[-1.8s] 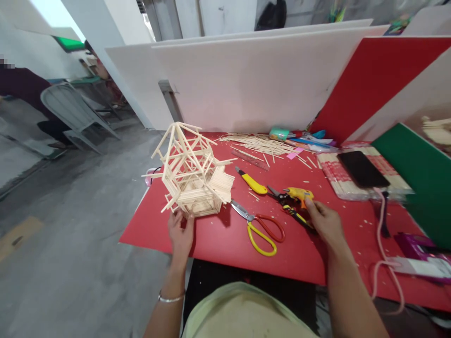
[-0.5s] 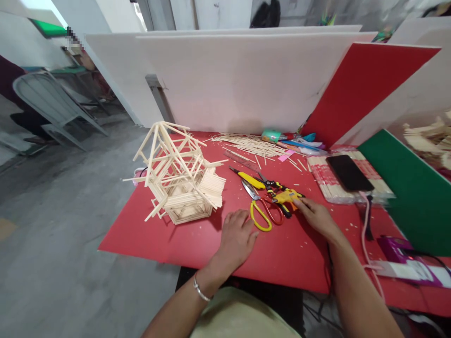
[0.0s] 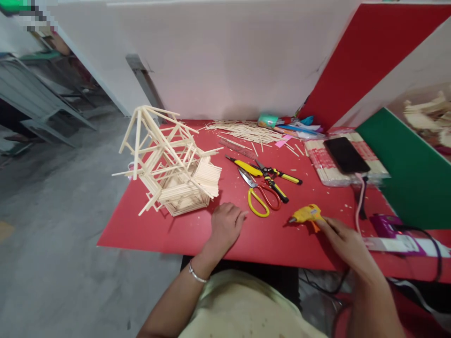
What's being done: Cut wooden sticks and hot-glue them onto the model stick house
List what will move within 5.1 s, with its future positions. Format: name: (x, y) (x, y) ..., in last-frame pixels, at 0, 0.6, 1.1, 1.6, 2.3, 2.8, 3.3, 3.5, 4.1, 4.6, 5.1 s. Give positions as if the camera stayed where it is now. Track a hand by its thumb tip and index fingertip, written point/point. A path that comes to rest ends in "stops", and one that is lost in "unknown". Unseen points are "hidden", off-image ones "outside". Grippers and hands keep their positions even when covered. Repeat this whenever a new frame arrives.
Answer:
yellow hot glue gun: (310, 214) (291, 213) (287, 210) stops
scissors with red and yellow handles: (256, 189) (253, 186) (242, 173) stops
black and yellow snips: (269, 175) (269, 175) (269, 174) (260, 158) (266, 159) stops
yellow utility knife: (247, 168) (247, 168) (247, 168) (247, 168) (247, 168) (224, 149) (231, 147) (235, 148) stops
left hand: (244, 213)/(241, 218) (251, 207)/(250, 204) (249, 200)/(247, 195) (238, 188)/(241, 188) (239, 189)/(241, 185) unknown
right hand: (316, 222)/(313, 218) (301, 222)/(300, 219) (274, 188)/(280, 172) (262, 163)/(259, 158) (252, 147)/(250, 147) (238, 158)/(239, 152) (238, 147)/(238, 146) (244, 146)/(245, 145) (236, 161)/(238, 161) (235, 161)/(236, 156) (235, 162)/(236, 165)

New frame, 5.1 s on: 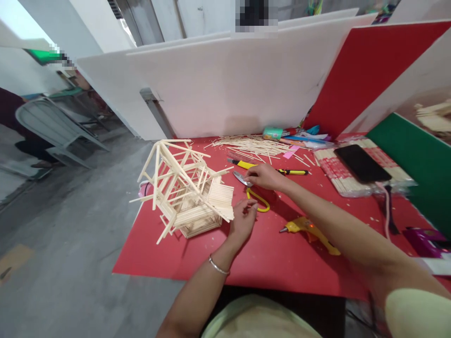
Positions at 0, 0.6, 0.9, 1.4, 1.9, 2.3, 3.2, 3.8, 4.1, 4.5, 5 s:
scissors with red and yellow handles: (250, 188) (250, 188) (250, 188) (250, 188) (250, 187) (284, 251) (268, 255) (264, 257) (264, 258) (268, 258) (269, 258)
short wooden stick piece: (248, 181) (266, 212) (266, 214) (256, 206) (247, 202) (251, 206) (254, 227) (250, 227) (250, 228) (252, 228) (252, 233)
left hand: (257, 205)/(258, 204) (269, 216)/(268, 219) (270, 220)/(270, 222) (258, 207)/(258, 212) (247, 202)/(248, 207) (250, 206)/(252, 210) (256, 229)/(257, 236) (253, 230)/(252, 241) (253, 230)/(252, 241) (246, 225)/(252, 232) (255, 233)/(250, 236)
right hand: (245, 179)/(246, 182) (270, 213)/(266, 214) (270, 215)/(268, 217) (284, 222)/(280, 216) (256, 193)/(256, 182) (271, 250)/(272, 230) (260, 264)/(264, 245) (257, 265)/(256, 256) (257, 264)/(257, 261) (259, 256)/(256, 254) (261, 265)/(265, 252)

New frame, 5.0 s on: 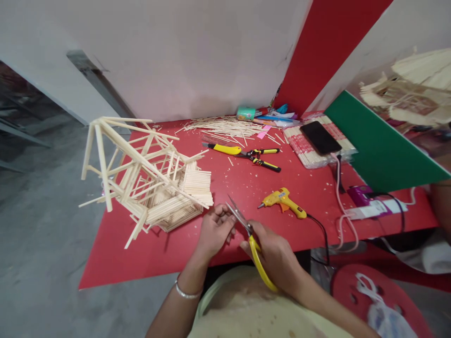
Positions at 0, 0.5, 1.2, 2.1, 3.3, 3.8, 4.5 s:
scissors with red and yellow handles: (250, 234) (253, 236) (253, 235) (267, 215) (254, 235) stops
short wooden stick piece: (233, 214) (234, 215) (232, 215) (247, 227) (234, 219) stops
left hand: (236, 214)/(232, 217) (233, 216)/(236, 221) (231, 218)/(237, 216) (248, 226)/(247, 227) (236, 220)/(232, 217) (235, 218)/(230, 217) (237, 218)/(232, 220)
right hand: (244, 241)/(247, 229) (246, 248)/(248, 232) (248, 245)/(249, 233) (249, 225)/(250, 207) (250, 241)/(249, 227) (249, 242)/(248, 231) (249, 240)/(248, 227)

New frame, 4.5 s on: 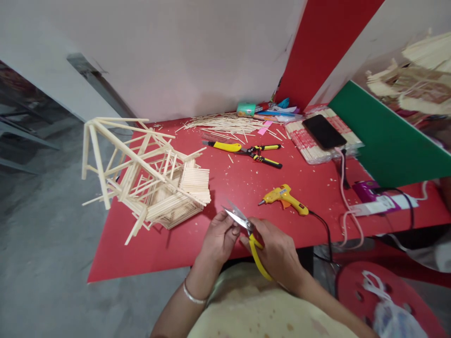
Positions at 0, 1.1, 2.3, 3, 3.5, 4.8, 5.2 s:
yellow hot glue gun: (283, 195) (283, 195) (281, 195) (278, 195) (280, 195) (279, 178) (276, 176)
scissors with red and yellow handles: (251, 231) (254, 237) (244, 212) stops
short wooden stick piece: (232, 214) (234, 215) (203, 213) (226, 211) (237, 194) hidden hidden
left hand: (235, 215)/(231, 217) (241, 217)/(240, 228) (204, 217)/(207, 214) (228, 213)/(232, 217) (238, 197)/(235, 201) (237, 212)/(241, 212) (249, 192)/(246, 199)
right hand: (248, 237)/(248, 224) (248, 241)/(248, 230) (287, 204)/(290, 194) (288, 203)/(288, 197) (290, 204)/(289, 195) (285, 190)/(282, 185) (276, 177)/(273, 174)

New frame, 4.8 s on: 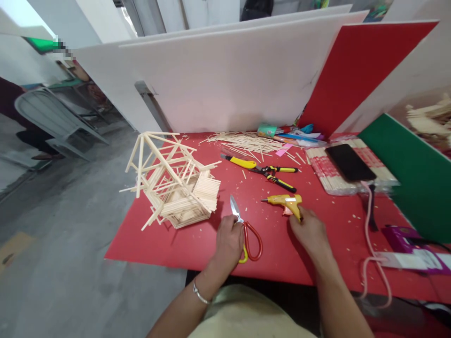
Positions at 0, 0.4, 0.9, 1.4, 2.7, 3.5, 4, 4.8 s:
thin wooden stick: hidden hidden hidden (259, 164) (239, 188) (218, 176) stops
left hand: (241, 227)/(245, 228) (255, 210)/(252, 216) (250, 206)/(253, 207) (246, 204)/(251, 203) (242, 195)/(242, 200) (242, 198)/(243, 200) stops
right hand: (295, 215)/(293, 210) (285, 200)/(283, 197) (253, 156)/(257, 152) (267, 174)/(263, 175) unknown

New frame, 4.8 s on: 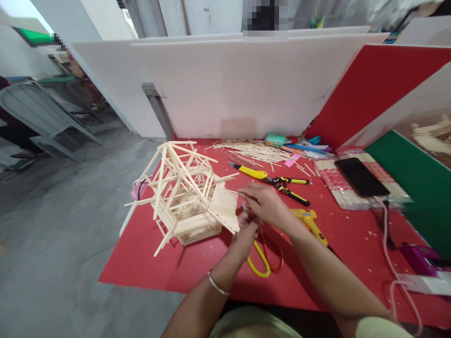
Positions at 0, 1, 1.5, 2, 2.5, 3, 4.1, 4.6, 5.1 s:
black and yellow snips: (280, 183) (280, 183) (280, 183) (280, 183) (280, 183) (284, 186) (291, 241) stops
thin wooden stick: (233, 191) (232, 191) (233, 191) (242, 191) (274, 227) (265, 218) (267, 218) (274, 225) (270, 228)
left hand: (263, 216)/(258, 217) (263, 217)/(259, 219) (264, 217)/(260, 219) (263, 216)/(259, 216) (272, 230)/(276, 227) (263, 221)/(265, 229) (266, 224)/(267, 231) (273, 232)/(276, 237) (274, 231)/(273, 242)
right hand: (242, 194)/(236, 197) (243, 195)/(237, 197) (244, 195)/(237, 197) (257, 197)/(251, 199) (290, 231)/(282, 230) (289, 200)/(284, 182) (301, 264)/(288, 234) (299, 258)/(289, 237) (305, 260)/(294, 242)

